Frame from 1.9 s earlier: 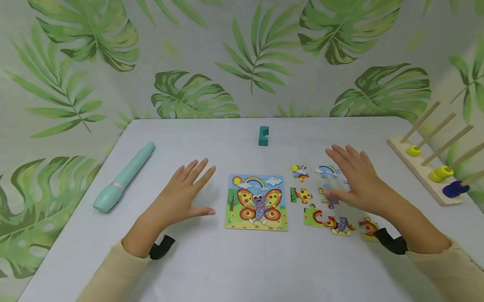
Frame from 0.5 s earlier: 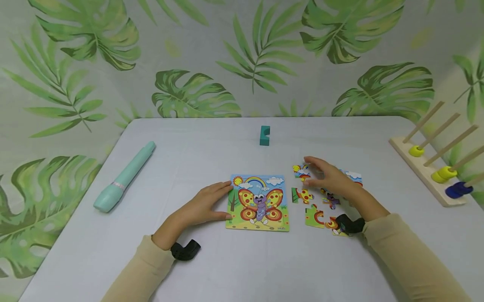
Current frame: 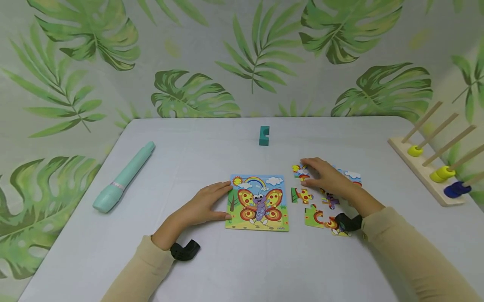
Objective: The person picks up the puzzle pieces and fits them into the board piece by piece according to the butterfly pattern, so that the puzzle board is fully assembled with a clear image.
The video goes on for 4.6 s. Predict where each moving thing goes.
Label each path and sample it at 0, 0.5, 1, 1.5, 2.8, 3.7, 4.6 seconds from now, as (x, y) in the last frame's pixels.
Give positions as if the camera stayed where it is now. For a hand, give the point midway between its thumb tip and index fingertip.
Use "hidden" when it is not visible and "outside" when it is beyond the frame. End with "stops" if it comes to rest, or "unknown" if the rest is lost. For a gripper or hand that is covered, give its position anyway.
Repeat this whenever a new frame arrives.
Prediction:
sun corner puzzle piece: (300, 171) (303, 172) (301, 166) (263, 170) (241, 184) stops
right hand: (303, 171) (302, 172) (299, 168) (263, 174) (241, 186) (247, 182) (328, 159)

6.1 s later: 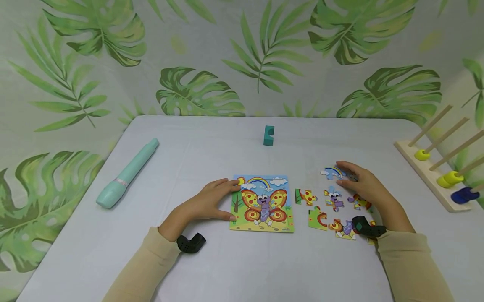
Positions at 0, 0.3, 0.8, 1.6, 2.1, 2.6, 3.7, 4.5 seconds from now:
rainbow puzzle piece: (332, 173) (332, 173) (333, 173) (338, 164) (299, 165) (258, 186) stops
right hand: (338, 170) (338, 171) (338, 172) (340, 164) (302, 168) (265, 186) stops

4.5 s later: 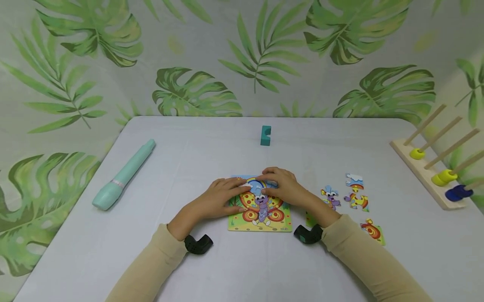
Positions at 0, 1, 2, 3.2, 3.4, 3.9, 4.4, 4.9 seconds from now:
cloud corner puzzle piece: (355, 180) (355, 180) (355, 180) (356, 178) (357, 177) (348, 165) (291, 180) (276, 184)
right hand: (262, 184) (349, 164) (356, 176) (354, 180) (356, 178) (346, 165) (290, 181) (275, 188)

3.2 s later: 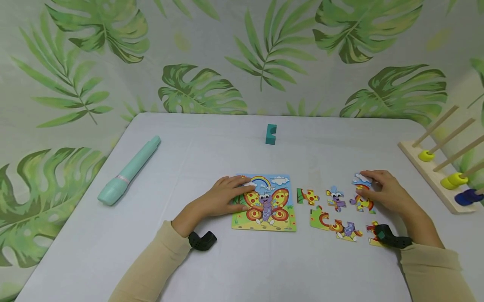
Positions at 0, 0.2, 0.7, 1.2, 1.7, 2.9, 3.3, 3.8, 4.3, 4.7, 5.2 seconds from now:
cloud corner puzzle piece: (362, 180) (363, 179) (356, 166) (296, 179) (280, 183) stops
right hand: (361, 181) (362, 179) (353, 166) (296, 181) (280, 187) stops

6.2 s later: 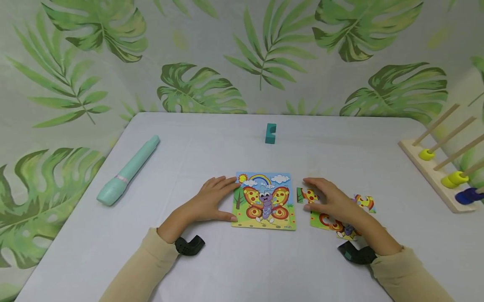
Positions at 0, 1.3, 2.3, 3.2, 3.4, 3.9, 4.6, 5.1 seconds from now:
wing and tree puzzle piece: (306, 195) (307, 196) (274, 193) (249, 196) stops
right hand: (306, 192) (302, 195) (269, 193) (246, 197) (251, 198) (251, 198) (252, 196) (252, 194)

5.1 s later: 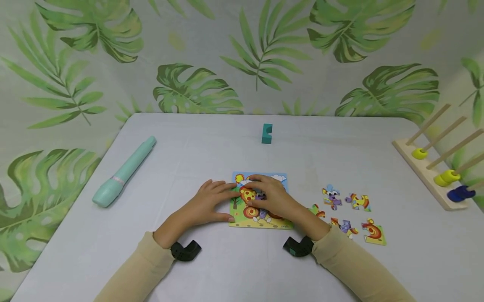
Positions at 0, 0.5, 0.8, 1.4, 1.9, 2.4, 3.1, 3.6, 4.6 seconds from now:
butterfly face puzzle piece: (331, 196) (331, 196) (331, 196) (331, 196) (331, 196) (333, 196) (335, 196) (318, 188) (264, 196)
right hand: (249, 194) (252, 189) (284, 183) (328, 185) (332, 192) (333, 195) (333, 194) (317, 187) (262, 195)

